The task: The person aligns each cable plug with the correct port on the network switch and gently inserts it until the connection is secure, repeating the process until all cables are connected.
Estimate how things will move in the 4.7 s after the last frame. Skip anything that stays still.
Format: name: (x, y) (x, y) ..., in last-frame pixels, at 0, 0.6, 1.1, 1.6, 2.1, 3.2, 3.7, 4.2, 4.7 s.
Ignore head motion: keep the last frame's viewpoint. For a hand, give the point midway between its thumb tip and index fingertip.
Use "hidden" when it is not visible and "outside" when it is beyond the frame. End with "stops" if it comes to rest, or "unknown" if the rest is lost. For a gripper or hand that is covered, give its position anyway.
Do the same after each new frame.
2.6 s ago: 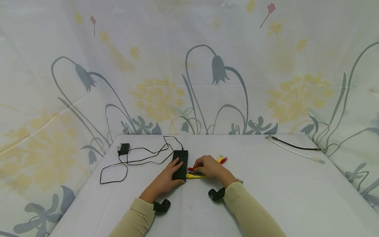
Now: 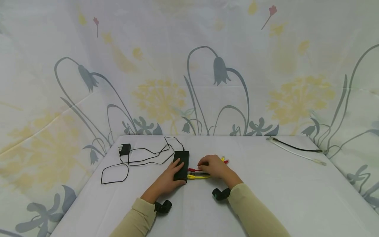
right hand: (200, 166) (211, 158) (225, 149) (239, 143) (251, 139) (272, 143) (276, 146) (277, 148) (275, 151)

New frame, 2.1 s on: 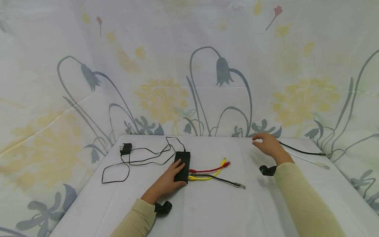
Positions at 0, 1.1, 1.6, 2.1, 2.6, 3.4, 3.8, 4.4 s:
white network cable: (298, 157) (298, 157) (298, 157) (298, 157) (297, 159) (294, 162) (290, 163) (283, 163)
right hand: (253, 141) (274, 145) (278, 148) (280, 150) (278, 153) (274, 155) (270, 157) (264, 154)

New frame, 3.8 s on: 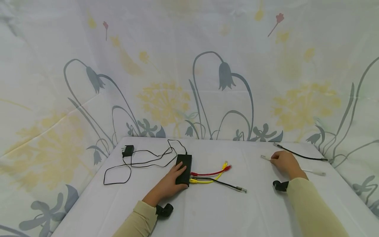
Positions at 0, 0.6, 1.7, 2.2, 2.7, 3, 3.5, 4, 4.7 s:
white network cable: (292, 167) (285, 167) (270, 168) (261, 168) (254, 167) (249, 167) (242, 168) (237, 168) (231, 169)
right hand: (272, 161) (265, 158) (251, 158) (242, 157) (235, 158) (230, 158) (224, 160) (219, 162) (213, 163)

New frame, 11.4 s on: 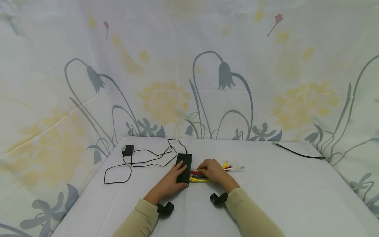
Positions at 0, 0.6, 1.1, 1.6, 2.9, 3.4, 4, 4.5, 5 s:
right hand: (199, 170) (200, 170) (201, 168) (206, 168) (227, 157) (235, 152) (245, 149) (253, 146) (263, 144)

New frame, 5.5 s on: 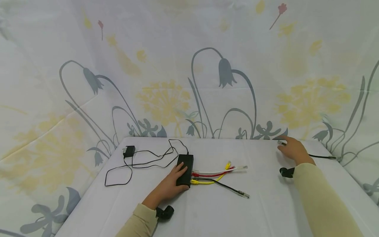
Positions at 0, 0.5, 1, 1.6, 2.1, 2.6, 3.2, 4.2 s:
black network cable: (308, 155) (308, 155) (307, 154) (307, 156) (304, 157) (300, 156) (292, 158) (282, 155)
right hand: (281, 142) (286, 144) (288, 147) (287, 151) (285, 153) (280, 150) (272, 150) (262, 151)

